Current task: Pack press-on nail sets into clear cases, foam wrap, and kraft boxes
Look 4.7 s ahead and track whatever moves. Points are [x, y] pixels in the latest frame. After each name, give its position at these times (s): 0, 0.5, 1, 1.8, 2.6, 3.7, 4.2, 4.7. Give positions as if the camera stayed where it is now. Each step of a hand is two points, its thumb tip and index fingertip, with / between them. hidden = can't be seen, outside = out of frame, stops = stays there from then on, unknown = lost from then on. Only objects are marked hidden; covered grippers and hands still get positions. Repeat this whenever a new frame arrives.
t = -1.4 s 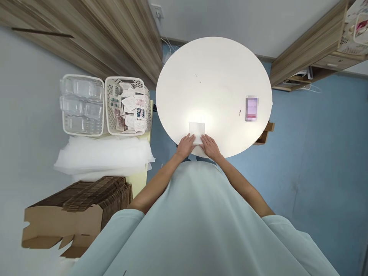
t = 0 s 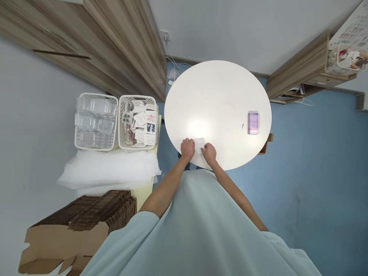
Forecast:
white foam-wrapped nail case: [199, 143] [186, 144] stops
kraft cardboard mailer box: [64, 245] [64, 245] [64, 245] [64, 245] [68, 246] outside outside [166, 171]
left hand: [193, 145]/[194, 145] [182, 150]/[182, 144] [173, 170]/[173, 162] [120, 233]/[117, 223] [95, 247]/[104, 235] outside outside [170, 197]/[183, 191]
right hand: [203, 148]/[203, 148] [188, 148]/[191, 148] [195, 155]/[197, 153] [171, 190]/[173, 185] [113, 247]/[109, 236] [123, 241]/[115, 232] outside [204, 186]/[208, 182]

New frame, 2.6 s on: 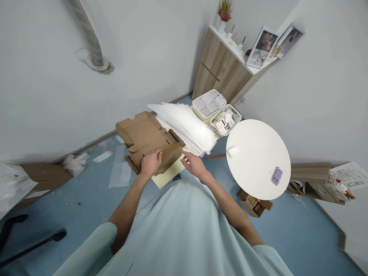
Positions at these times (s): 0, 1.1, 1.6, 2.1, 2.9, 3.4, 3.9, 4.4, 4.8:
kraft cardboard mailer box: [147, 138] [148, 134] [202, 125] [255, 143] [252, 166] stops
left hand: [160, 153]/[162, 153] [156, 152]/[162, 146] [191, 151]/[204, 146] [240, 159]/[249, 162] [239, 171]/[244, 173] [236, 169]/[238, 170] [236, 167]/[238, 169] [237, 165]/[240, 157] [239, 164]/[241, 161]
right hand: [182, 160]/[181, 153] [175, 166]/[171, 157] [226, 142]/[225, 144] [268, 166]/[263, 169] [258, 180]/[256, 183] [256, 169]/[257, 168] [252, 168]/[257, 164] [244, 180]/[254, 168] [247, 177]/[254, 167]

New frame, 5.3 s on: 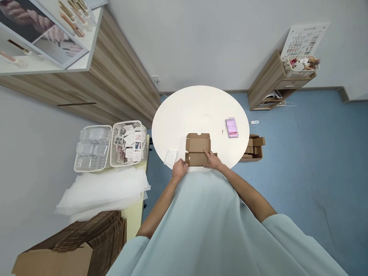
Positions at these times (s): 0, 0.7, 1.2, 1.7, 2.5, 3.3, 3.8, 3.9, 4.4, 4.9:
white foam-wrapped nail case: [170, 157] [170, 157] [170, 157] [170, 157] [170, 157] [173, 155] [178, 164] [180, 165] [199, 159] [201, 158]
left hand: [186, 164]/[185, 164] [189, 164]/[188, 164] [189, 163]/[189, 163] [190, 163]/[190, 162] [191, 163]/[190, 164] [174, 160]/[167, 156] [174, 167]/[171, 163] [176, 168]/[175, 163] [195, 159]/[194, 154] [195, 158]/[195, 156]
right hand: [204, 166]/[204, 148] [205, 167]/[203, 149] [217, 158]/[217, 160] [207, 157]/[209, 159] [211, 156]/[211, 158] [215, 158]/[217, 162] [203, 156]/[206, 157] [197, 159]/[201, 156] [204, 159]/[209, 158] [207, 157]/[206, 158]

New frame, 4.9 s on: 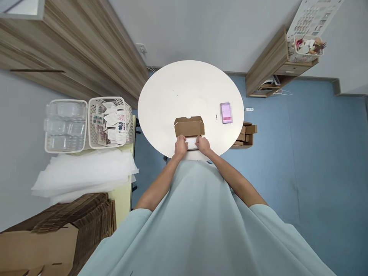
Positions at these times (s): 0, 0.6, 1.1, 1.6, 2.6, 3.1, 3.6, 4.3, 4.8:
kraft cardboard mailer box: [190, 134] [190, 134] [190, 134] [190, 132] [193, 142] [194, 145] stops
left hand: [186, 143]/[186, 141] [185, 143]/[187, 140] [175, 129]/[167, 121] [180, 129]/[173, 117] [182, 152]/[183, 145] [184, 157]/[186, 152] [183, 156]/[185, 150] [183, 153]/[184, 147] [183, 147]/[181, 145]
right hand: [198, 143]/[197, 143] [198, 143]/[196, 143] [201, 126]/[206, 120] [200, 123]/[202, 116] [206, 149]/[205, 143] [206, 154]/[204, 151] [206, 152]/[204, 149] [207, 150]/[204, 145] [205, 143]/[204, 145]

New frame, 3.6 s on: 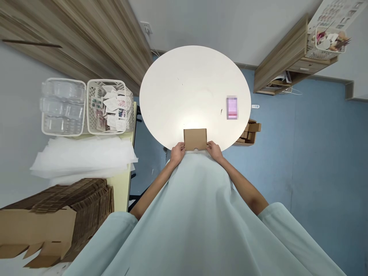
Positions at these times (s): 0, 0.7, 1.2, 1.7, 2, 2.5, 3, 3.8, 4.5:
kraft cardboard mailer box: [195, 139] [195, 137] [196, 139] [196, 138] [196, 138] [195, 136] [195, 141] [197, 147] [217, 167]
left hand: [183, 149]/[185, 143] [184, 146]/[185, 141] [184, 141]/[182, 138] [184, 139]/[184, 134] [185, 139]/[185, 134] [184, 135]/[184, 133] [184, 146]/[184, 142] [189, 155]/[186, 154] [206, 174]/[205, 169]
right hand: [208, 148]/[205, 144] [208, 145]/[206, 140] [208, 139]/[206, 140] [207, 138]/[207, 133] [207, 138]/[207, 133] [206, 136]/[206, 132] [206, 145]/[206, 140] [208, 154]/[209, 151] [229, 179]/[230, 168]

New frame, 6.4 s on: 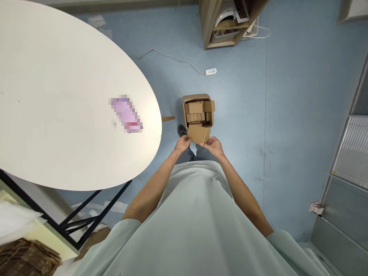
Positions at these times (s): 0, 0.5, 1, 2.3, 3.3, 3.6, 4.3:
kraft cardboard mailer box: [198, 134] [204, 124] [211, 116] [222, 114] hidden hidden hidden
right hand: [201, 144]/[206, 140] [205, 133]/[209, 129] [209, 121]/[213, 120] [229, 128]/[227, 128] [110, 257]/[122, 231] outside/[68, 260] outside

